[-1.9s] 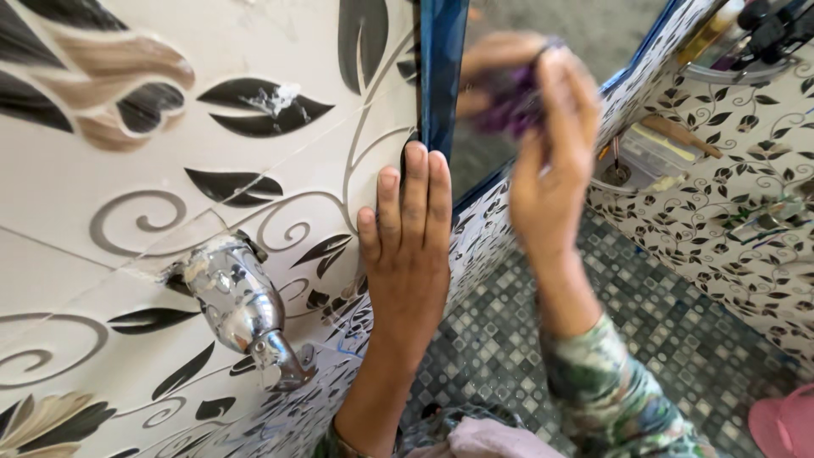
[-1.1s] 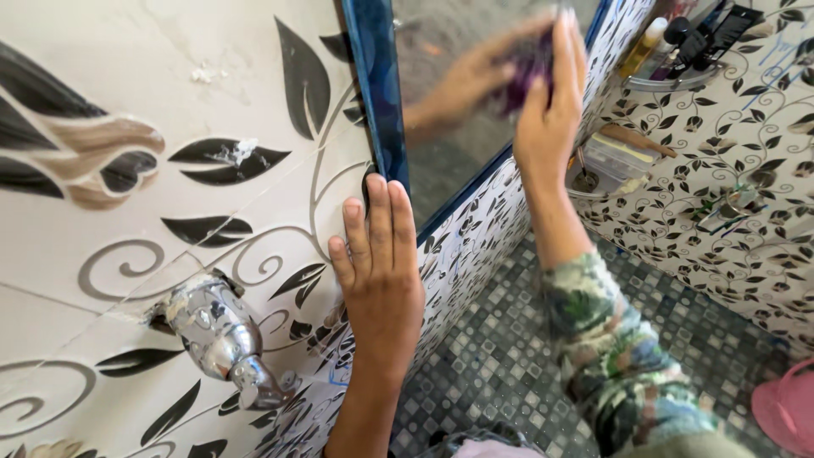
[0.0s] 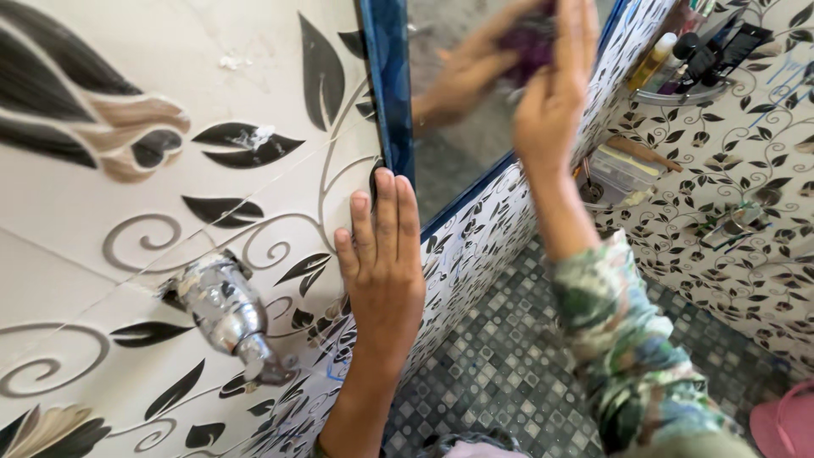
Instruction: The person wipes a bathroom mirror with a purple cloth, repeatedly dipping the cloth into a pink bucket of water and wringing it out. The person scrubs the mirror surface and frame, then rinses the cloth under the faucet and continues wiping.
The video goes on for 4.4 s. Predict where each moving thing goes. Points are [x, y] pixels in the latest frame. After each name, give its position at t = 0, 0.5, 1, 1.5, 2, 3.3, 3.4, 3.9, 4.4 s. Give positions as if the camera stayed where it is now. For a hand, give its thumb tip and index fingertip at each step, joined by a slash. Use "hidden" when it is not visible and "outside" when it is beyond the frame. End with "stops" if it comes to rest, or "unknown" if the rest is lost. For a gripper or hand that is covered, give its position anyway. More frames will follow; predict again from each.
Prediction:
purple cloth: [547, 41] [565, 1] [620, 250] outside outside outside outside outside outside
red plastic mug: hidden hidden hidden hidden hidden outside outside outside [811, 412]
left hand: [394, 232]/[398, 180] [396, 239]/[399, 184] [493, 255]/[477, 245] [734, 259]/[726, 268] outside outside outside outside outside
right hand: [548, 79]/[559, 9] [557, 46]/outside [626, 259]/[639, 223] outside outside outside outside outside outside

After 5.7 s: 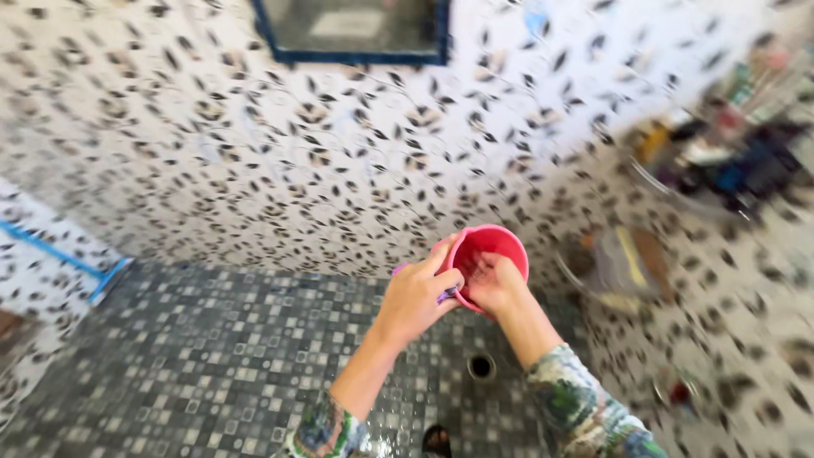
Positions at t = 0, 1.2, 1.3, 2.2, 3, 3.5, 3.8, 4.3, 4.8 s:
purple cloth: [439, 291] [326, 243] [334, 243] [337, 246] [368, 236] [618, 236] outside outside outside
red plastic mug: [488, 267] [352, 204] [361, 207] [362, 210] [390, 206] [668, 222] outside outside outside
left hand: [464, 304]/[452, 286] [353, 240]/[332, 231] [361, 246]/[339, 234] [362, 246]/[341, 234] [399, 237]/[373, 227] [652, 251]/[645, 229] outside outside outside
right hand: [481, 255]/[469, 250] [344, 205]/[331, 208] [348, 204]/[335, 204] [349, 216]/[336, 218] [438, 139]/[421, 137] [719, 270]/[698, 259] outside outside outside

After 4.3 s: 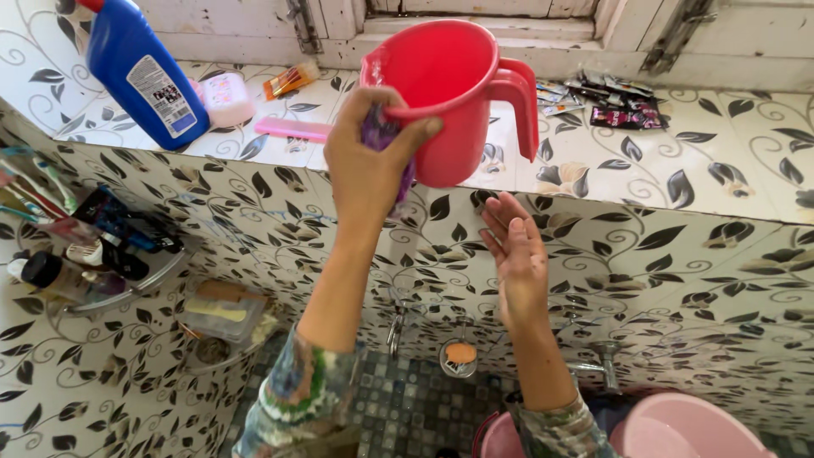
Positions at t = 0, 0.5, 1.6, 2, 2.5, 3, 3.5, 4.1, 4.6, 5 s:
purple cloth: [385, 140] [411, 114] outside outside hidden hidden hidden hidden hidden hidden
red plastic mug: [439, 99] [443, 82] hidden hidden hidden hidden hidden hidden hidden hidden
left hand: [435, 126]/[400, 118] [447, 98]/[387, 47] outside unknown
right hand: [516, 220]/[501, 196] [485, 213]/[470, 195] outside unknown

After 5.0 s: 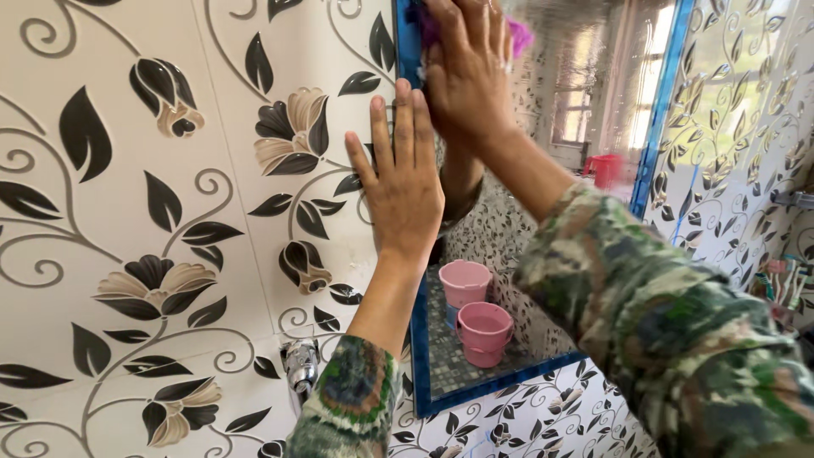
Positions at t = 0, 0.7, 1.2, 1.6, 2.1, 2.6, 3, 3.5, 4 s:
purple cloth: [477, 23] [542, 233] [527, 195] [477, 28] [483, 22] [514, 40] [590, 44] [599, 176] [540, 241]
right hand: [458, 52]/[457, 1] [514, 244]/[511, 210] [497, 201]/[492, 178] [449, 36]/[447, 3] [451, 31]/[445, 5] [475, 38]/[473, 20] [577, 36]/[576, 18] [579, 175]/[584, 143] [501, 262]/[487, 237]

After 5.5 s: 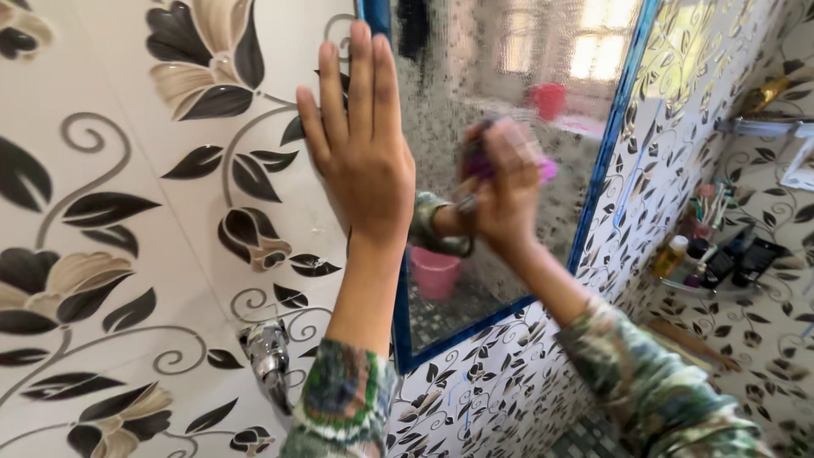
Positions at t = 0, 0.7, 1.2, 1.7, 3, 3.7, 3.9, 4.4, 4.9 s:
purple cloth: [515, 162] [464, 274] [461, 274] [445, 270] [464, 328] [544, 239] [492, 198] [478, 133] outside
left hand: [374, 106]/[378, 42] [412, 316]/[397, 287] [413, 336]/[399, 308] [406, 339]/[402, 310] [419, 344]/[404, 315] [417, 341]/[404, 311] [417, 339]/[404, 307] [373, 122]/[347, 59] [373, 62]/outside
right hand: [487, 191]/[493, 147] [443, 298]/[438, 263] [448, 297]/[451, 256] [428, 296]/[422, 268] [462, 330]/[481, 309] [526, 246]/[553, 222] [486, 221]/[501, 188] [462, 156]/[480, 112] outside

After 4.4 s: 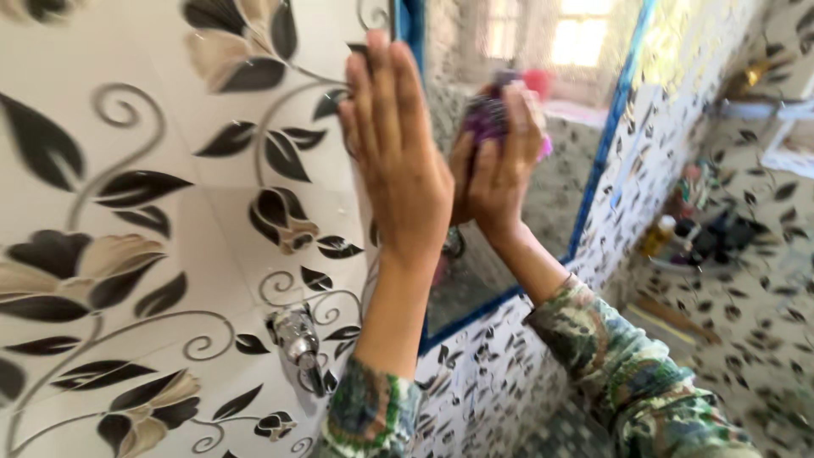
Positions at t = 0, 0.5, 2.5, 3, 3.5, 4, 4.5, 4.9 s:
purple cloth: [506, 121] outside hidden outside [559, 175] [525, 27] outside [577, 170]
left hand: [412, 110]/[398, 48] [415, 52]/outside [419, 37]/outside [412, 36]/outside [420, 31]/outside [429, 31]/outside [423, 37]/outside [420, 44]/outside
right hand: [489, 143]/[508, 101] outside outside outside [517, 216]/[513, 193] [457, 95]/[460, 28] outside [548, 192]/[548, 166]

